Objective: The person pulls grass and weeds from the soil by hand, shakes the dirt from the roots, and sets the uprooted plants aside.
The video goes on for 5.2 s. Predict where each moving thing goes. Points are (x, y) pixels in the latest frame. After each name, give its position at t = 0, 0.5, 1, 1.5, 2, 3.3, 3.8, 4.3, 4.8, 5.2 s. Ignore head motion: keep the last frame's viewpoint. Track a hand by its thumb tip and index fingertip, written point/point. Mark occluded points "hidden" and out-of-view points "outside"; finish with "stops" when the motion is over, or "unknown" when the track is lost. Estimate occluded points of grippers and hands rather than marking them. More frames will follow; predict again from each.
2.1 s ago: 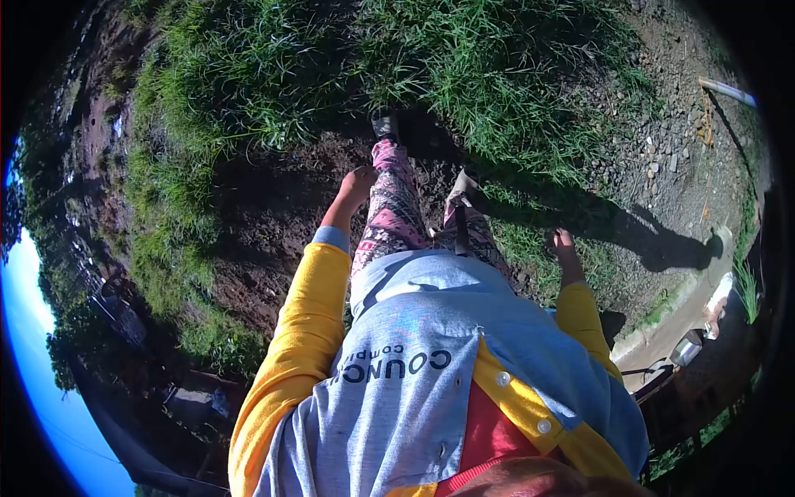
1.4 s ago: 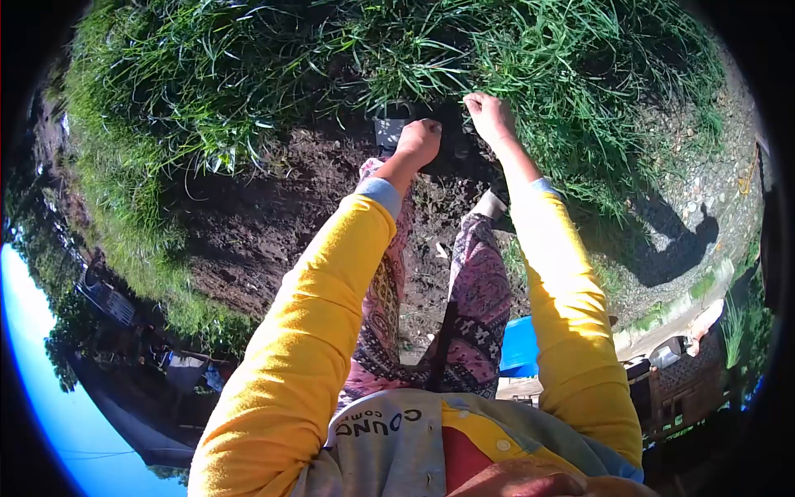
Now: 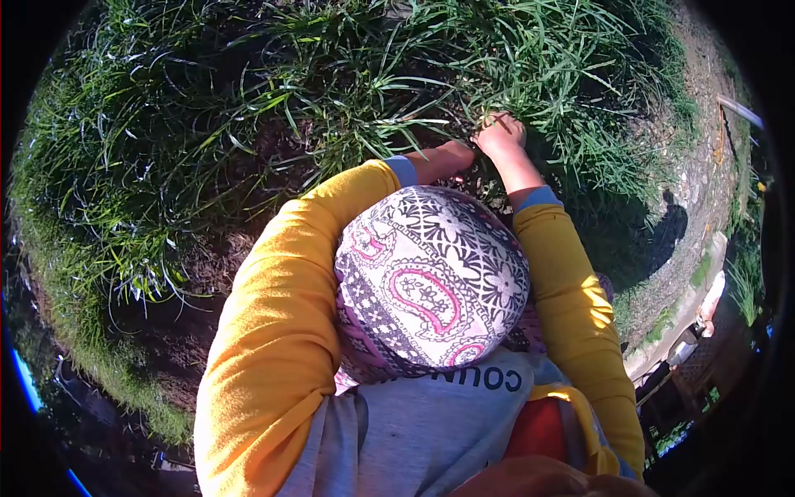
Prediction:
bunch of grass with soil-covered roots: (499, 109) (503, 111) (499, 120) (513, 140) (509, 127) (503, 119) (503, 140) (505, 146) (509, 158) (510, 128)
left hand: (473, 151)/(471, 159) (476, 171)/(481, 140) (485, 147)/(478, 148) (469, 150)/(461, 145) (479, 171)/(476, 172) (483, 195)/(476, 190) (487, 198)/(484, 195) (470, 182)/(469, 174) (464, 151)/(467, 144) (452, 122)/(454, 108)
right hand: (476, 133)/(490, 123) (480, 125)/(488, 125) (476, 127)/(480, 133) (500, 157)/(501, 149) (489, 125)/(498, 131) (507, 112)/(507, 115) (509, 156)/(510, 158) (509, 158)/(509, 163) (509, 167)/(508, 170) (506, 152)/(511, 152)

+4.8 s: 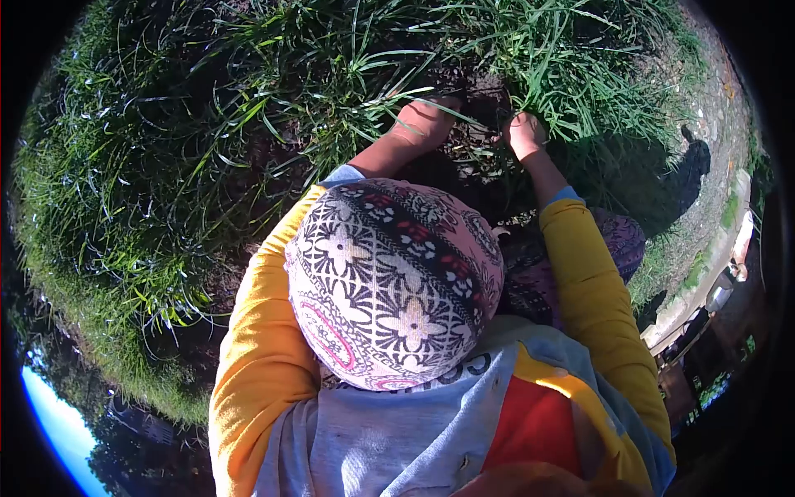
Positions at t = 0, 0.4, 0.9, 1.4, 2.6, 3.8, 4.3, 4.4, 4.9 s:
bunch of grass with soil-covered roots: (509, 109) (502, 77) (480, 96) (506, 74) (505, 61) (507, 66) (511, 71) (510, 122) (509, 71)
left hand: (454, 112)/(457, 103) (433, 83)/(433, 69) (414, 71)/(411, 49) (404, 74)/(402, 49) (417, 89)/(409, 61) (361, 76)/(352, 54) (351, 84)/(355, 61) stops
right hand: (511, 119)/(510, 123) (502, 104)/(508, 104) (473, 113)/(472, 116) (492, 80)/(496, 78) (505, 71)/(509, 72) (501, 66)/(504, 60) (501, 74)/(508, 73) (516, 143)/(524, 140) (506, 80)/(513, 71)

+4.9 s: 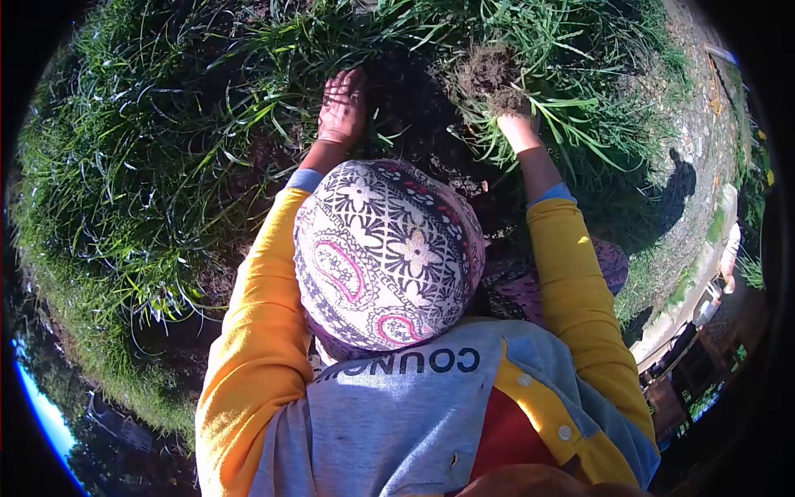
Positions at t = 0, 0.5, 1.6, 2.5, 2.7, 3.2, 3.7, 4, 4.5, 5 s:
bunch of grass with soil-covered roots: (499, 92) (489, 113) (545, 76) (500, 105) (492, 119) (467, 73) (433, 107) (443, 82) (473, 71) (471, 101)
right hand: (496, 100)/(503, 92) (493, 99)/(489, 105) (533, 81)/(537, 74) (499, 116)/(509, 112) (498, 127)/(501, 113) (479, 61)/(479, 60) (457, 93)/(434, 78) (460, 70)/(457, 67) (466, 81)/(463, 72) (478, 116)/(483, 117)

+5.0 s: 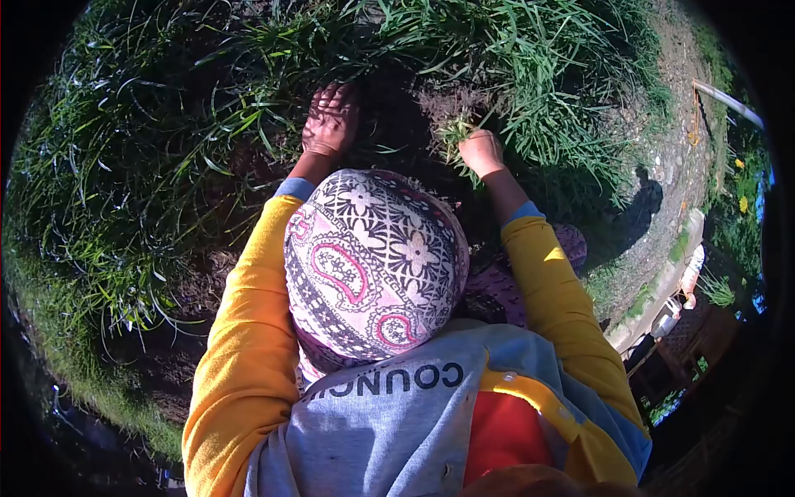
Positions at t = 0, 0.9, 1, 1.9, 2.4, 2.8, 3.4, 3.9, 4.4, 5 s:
bunch of grass with soil-covered roots: (457, 124) (473, 151) (473, 149) (487, 143) (525, 116) (443, 121) (498, 153) (503, 152) (502, 140) (521, 128)
right hand: (462, 140)/(466, 141) (491, 159)/(494, 155) (484, 159)/(493, 159) (481, 159)/(489, 163) (512, 116)/(511, 114) (452, 138)/(459, 142) (506, 166)/(510, 157) (502, 160)/(512, 153) (497, 157)/(505, 142) (526, 135)/(516, 122)

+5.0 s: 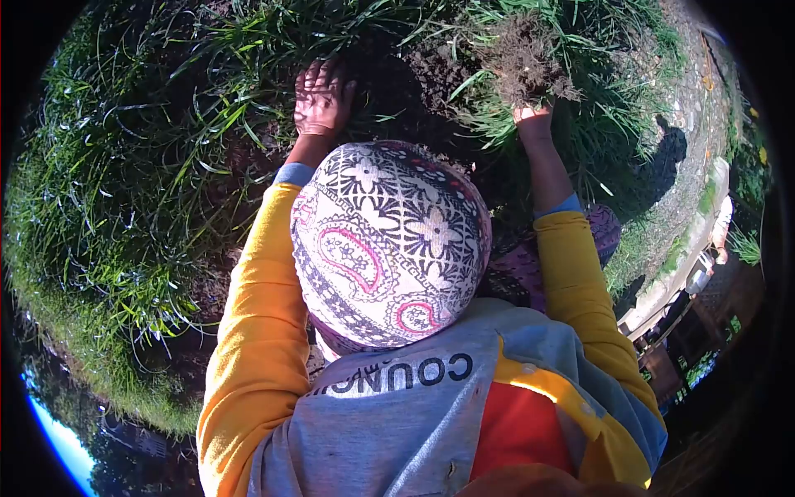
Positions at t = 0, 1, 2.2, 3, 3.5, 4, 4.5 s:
bunch of grass with soil-covered roots: (524, 77) (501, 74) (504, 78) (507, 84) (475, 90) (493, 77) (507, 66)
right hand: (531, 84)/(518, 70) (520, 63)/(523, 67) (520, 82)/(524, 81) (517, 94)/(526, 94) (492, 93)/(498, 93) (510, 65)/(510, 58) (517, 64)/(525, 65)

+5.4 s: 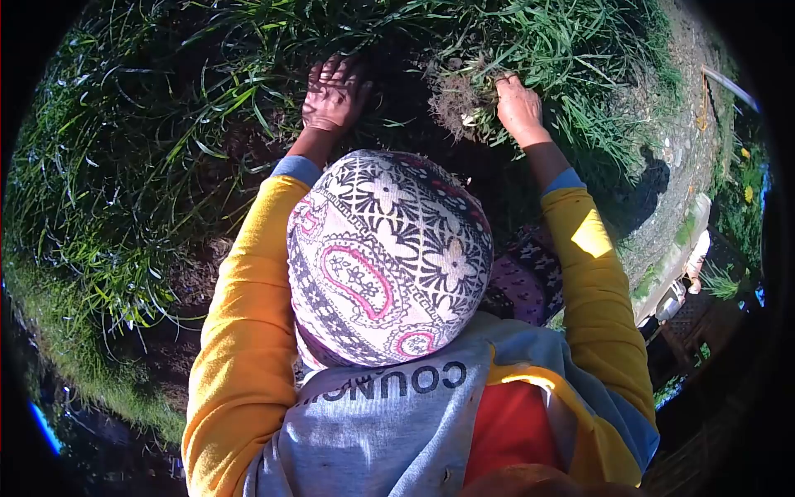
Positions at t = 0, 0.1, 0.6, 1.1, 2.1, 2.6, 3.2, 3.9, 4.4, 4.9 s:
bunch of grass with soil-covered roots: (472, 102) (483, 84) (509, 68) (465, 118) (526, 77) (531, 90) (529, 88) (527, 90) (528, 89) (559, 113)
right hand: (507, 91)/(500, 80) (510, 69)/(504, 57) (519, 59)/(526, 60) (486, 136)/(485, 120) (540, 68)/(544, 72) (535, 68)/(542, 67) (534, 59)/(537, 54) (535, 68)/(534, 68) (528, 67)/(530, 66) (559, 103)/(558, 99)

